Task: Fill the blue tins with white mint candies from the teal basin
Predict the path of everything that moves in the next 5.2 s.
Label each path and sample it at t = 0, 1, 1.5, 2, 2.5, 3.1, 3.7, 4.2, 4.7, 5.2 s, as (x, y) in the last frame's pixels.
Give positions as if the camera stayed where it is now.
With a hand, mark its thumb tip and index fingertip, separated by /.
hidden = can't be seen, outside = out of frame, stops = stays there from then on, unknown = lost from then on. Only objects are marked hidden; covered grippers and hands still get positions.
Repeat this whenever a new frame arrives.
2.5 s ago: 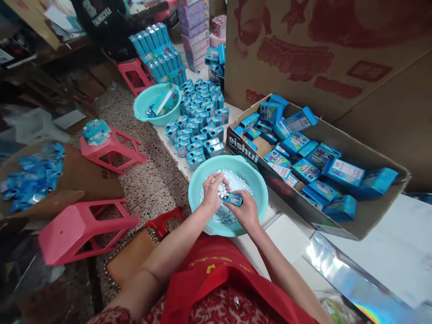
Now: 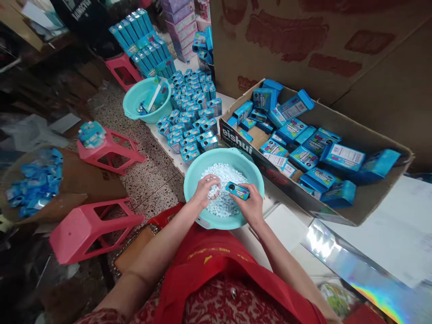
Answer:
blue mint tin: (238, 191) (229, 192) (231, 194) (233, 190) (261, 202) (302, 229) stops
blue mint tin: (320, 178) (320, 178) (320, 178) (320, 178) (320, 178) (320, 178) (320, 178) (321, 182) (292, 200) (233, 194)
left hand: (220, 180)/(218, 181) (219, 164)/(218, 173) (224, 162)/(220, 170) (223, 161)/(220, 170) (223, 169)/(221, 174) (247, 202)/(248, 197) (225, 211)/(223, 213) (224, 185)/(224, 186) (224, 178)/(223, 183) (221, 164)/(220, 170)
right hand: (231, 192)/(237, 186) (221, 193)/(228, 186) (223, 194)/(230, 187) (226, 191)/(229, 186) (253, 205)/(262, 197) (265, 221)/(277, 218) (271, 187)/(271, 182) (301, 168)/(317, 168) (292, 207)/(291, 197) (226, 198)/(233, 189)

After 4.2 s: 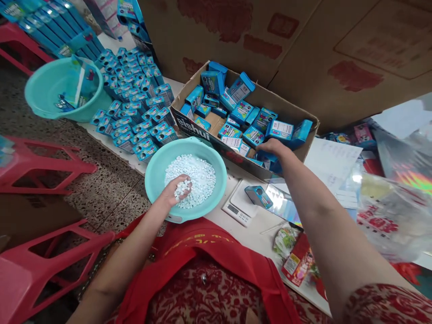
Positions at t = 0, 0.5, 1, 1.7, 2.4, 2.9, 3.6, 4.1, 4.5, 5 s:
blue mint tin: (267, 156) (245, 177) (198, 184) (194, 182) (195, 183) (202, 183) (206, 177) (193, 190) (193, 187) (193, 186)
left hand: (188, 179)/(188, 179) (187, 171)/(188, 176) (176, 158)/(177, 164) (176, 159)/(177, 166) (183, 159)/(184, 165) (192, 185)/(191, 179) (190, 203)/(188, 204) (174, 169)/(176, 172) (172, 163)/(176, 172) (175, 161)/(179, 172)
right hand: (252, 147)/(263, 145) (245, 184)/(245, 174) (191, 190)/(197, 180) (191, 189)/(194, 179) (191, 188)/(192, 179) (203, 186)/(205, 177) (203, 180)/(208, 173) (191, 193)/(193, 186) (189, 193)/(192, 185) (190, 190)/(192, 182)

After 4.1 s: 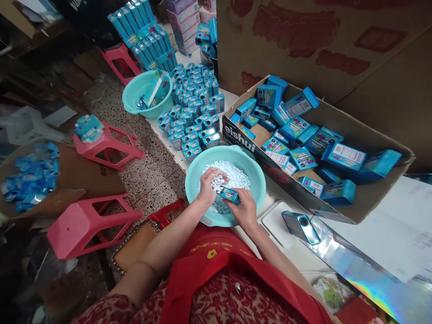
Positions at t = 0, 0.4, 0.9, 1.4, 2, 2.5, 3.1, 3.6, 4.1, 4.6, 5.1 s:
blue mint tin: (228, 194) (229, 192) (230, 190) (231, 189) (227, 186) (235, 204) (245, 196) (232, 190) (234, 191) (246, 209) (388, 286)
right hand: (226, 197)/(230, 190) (225, 196)/(229, 189) (226, 194)/(230, 186) (229, 193)/(232, 186) (223, 191)/(229, 183) (233, 209)/(239, 202) (241, 200)/(248, 193) (231, 195)/(235, 188) (231, 194)/(235, 187) (243, 215)/(249, 204) (379, 279)/(406, 296)

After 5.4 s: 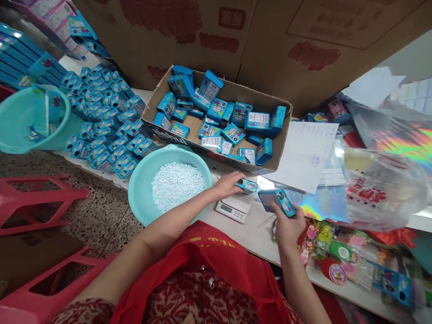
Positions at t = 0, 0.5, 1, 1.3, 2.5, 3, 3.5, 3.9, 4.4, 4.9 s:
blue mint tin: (246, 185) (191, 184) (101, 197) (136, 181) (140, 184) (140, 184) (140, 184) (137, 179) (133, 179) (130, 181)
blue mint tin: (278, 202) (245, 190) stops
teal basin of white mints: (170, 186) (170, 186) (171, 194) (178, 195) hidden hidden hidden (178, 200) (175, 197) (174, 197)
left hand: (243, 191)/(246, 182) (190, 188)/(186, 177) (104, 196)/(95, 193) (138, 186)/(129, 181) (139, 193)/(144, 197) outside (114, 199)/(115, 200) (131, 185)/(130, 184) (131, 183)/(129, 183) (183, 187)/(183, 184)
right hand: (272, 201)/(285, 201) (240, 193)/(255, 184) (203, 196)/(213, 183) (208, 196)/(215, 191) unknown

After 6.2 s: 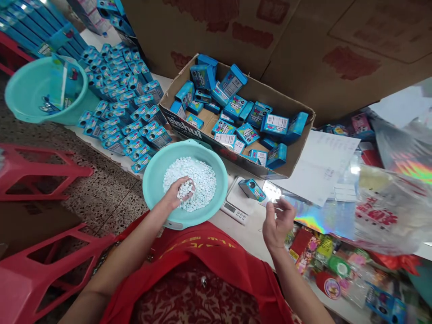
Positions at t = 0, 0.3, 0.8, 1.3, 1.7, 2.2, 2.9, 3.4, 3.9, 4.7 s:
blue mint tin: (252, 189) (255, 191) (211, 190) (196, 190) (198, 188) (222, 189) (253, 194) stops
teal basin of white mints: (185, 184) (185, 184) (185, 184) (185, 184) (185, 184) (185, 184) (185, 184) (187, 184) (193, 188) (193, 187)
left hand: (190, 179)/(191, 182) (188, 174)/(190, 179) (178, 163)/(181, 171) (169, 159)/(173, 173) (168, 159)/(173, 169) (181, 177)/(181, 172) (167, 162)/(161, 149) (160, 156)/(160, 149) (172, 156)/(173, 149) (173, 156)/(175, 148)
right hand: (268, 205)/(277, 199) (251, 195)/(266, 190) (208, 195)/(213, 187) (189, 194)/(196, 185) (194, 194)/(200, 184) (223, 195)/(229, 185) (237, 205)/(237, 198) (234, 202)/(227, 193) (253, 214)/(250, 209) (254, 201)/(266, 195)

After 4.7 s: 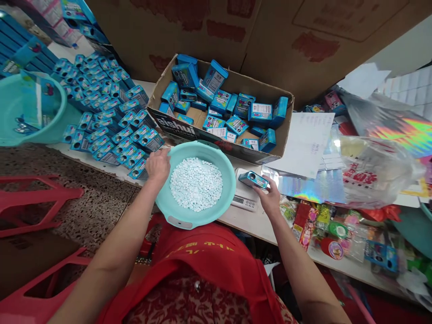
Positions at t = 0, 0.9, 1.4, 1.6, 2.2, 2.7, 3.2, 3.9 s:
blue mint tin: (254, 181) (211, 184) (244, 189) (260, 184) (255, 183) (255, 183) (254, 183) (209, 185)
left hand: (169, 158)/(170, 150) (188, 166)/(194, 170) (192, 185)/(191, 178) (186, 194)/(186, 186) (189, 196)/(188, 191) (190, 197)/(188, 192) (194, 183)/(198, 183) (193, 176)/(195, 173)
right hand: (254, 186)/(264, 178) (206, 192)/(213, 182) (242, 195)/(249, 185) (259, 190)/(266, 185) (273, 202)/(273, 199) (265, 201)/(270, 196) (248, 189)/(256, 180) (201, 191)/(206, 180)

